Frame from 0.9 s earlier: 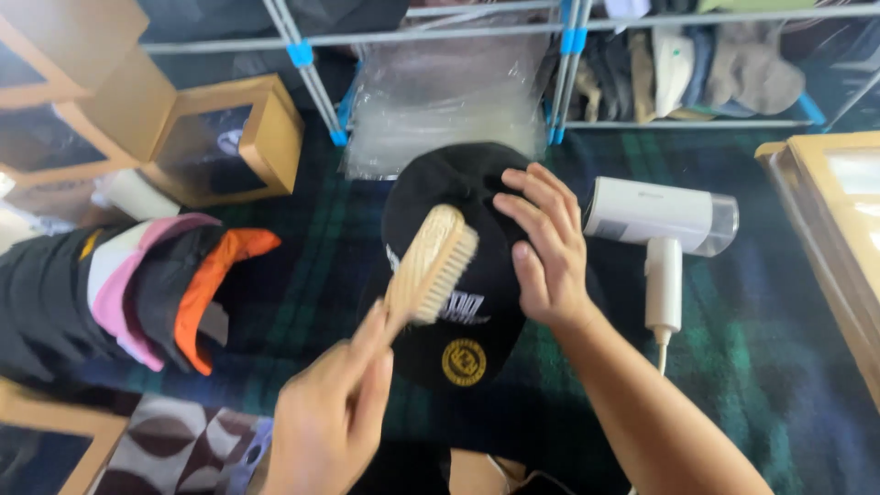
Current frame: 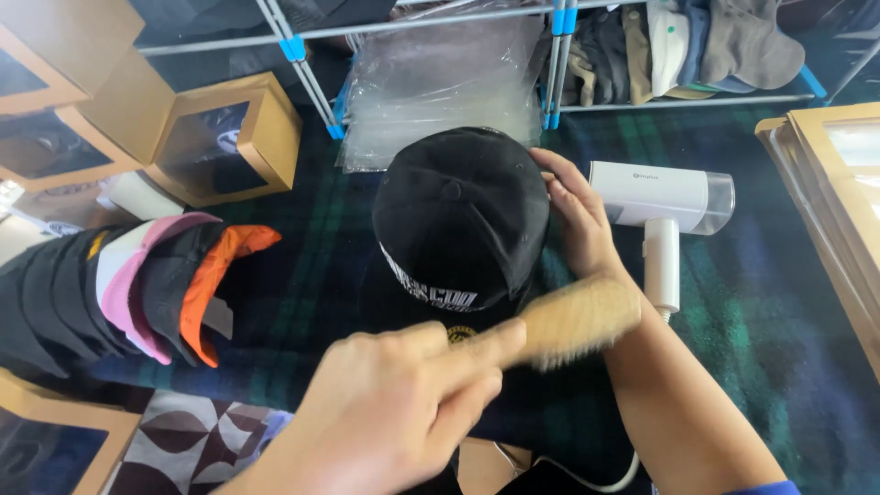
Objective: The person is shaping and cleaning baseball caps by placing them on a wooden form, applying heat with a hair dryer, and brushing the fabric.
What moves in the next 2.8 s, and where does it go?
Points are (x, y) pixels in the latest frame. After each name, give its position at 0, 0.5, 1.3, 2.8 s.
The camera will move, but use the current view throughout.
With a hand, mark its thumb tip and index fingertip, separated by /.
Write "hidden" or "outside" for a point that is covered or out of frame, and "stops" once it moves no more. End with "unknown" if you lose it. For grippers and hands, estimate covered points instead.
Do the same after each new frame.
wooden brush: (564, 325) (545, 169) (512, 134) (350, 235)
left hand: (476, 357)/(504, 306) (515, 216)/(481, 230) (487, 186)/(490, 154) (358, 308)/(345, 258)
right hand: (553, 188)/(531, 156) (576, 173)/(544, 157) (594, 162)/(550, 156) (419, 178)/(402, 165)

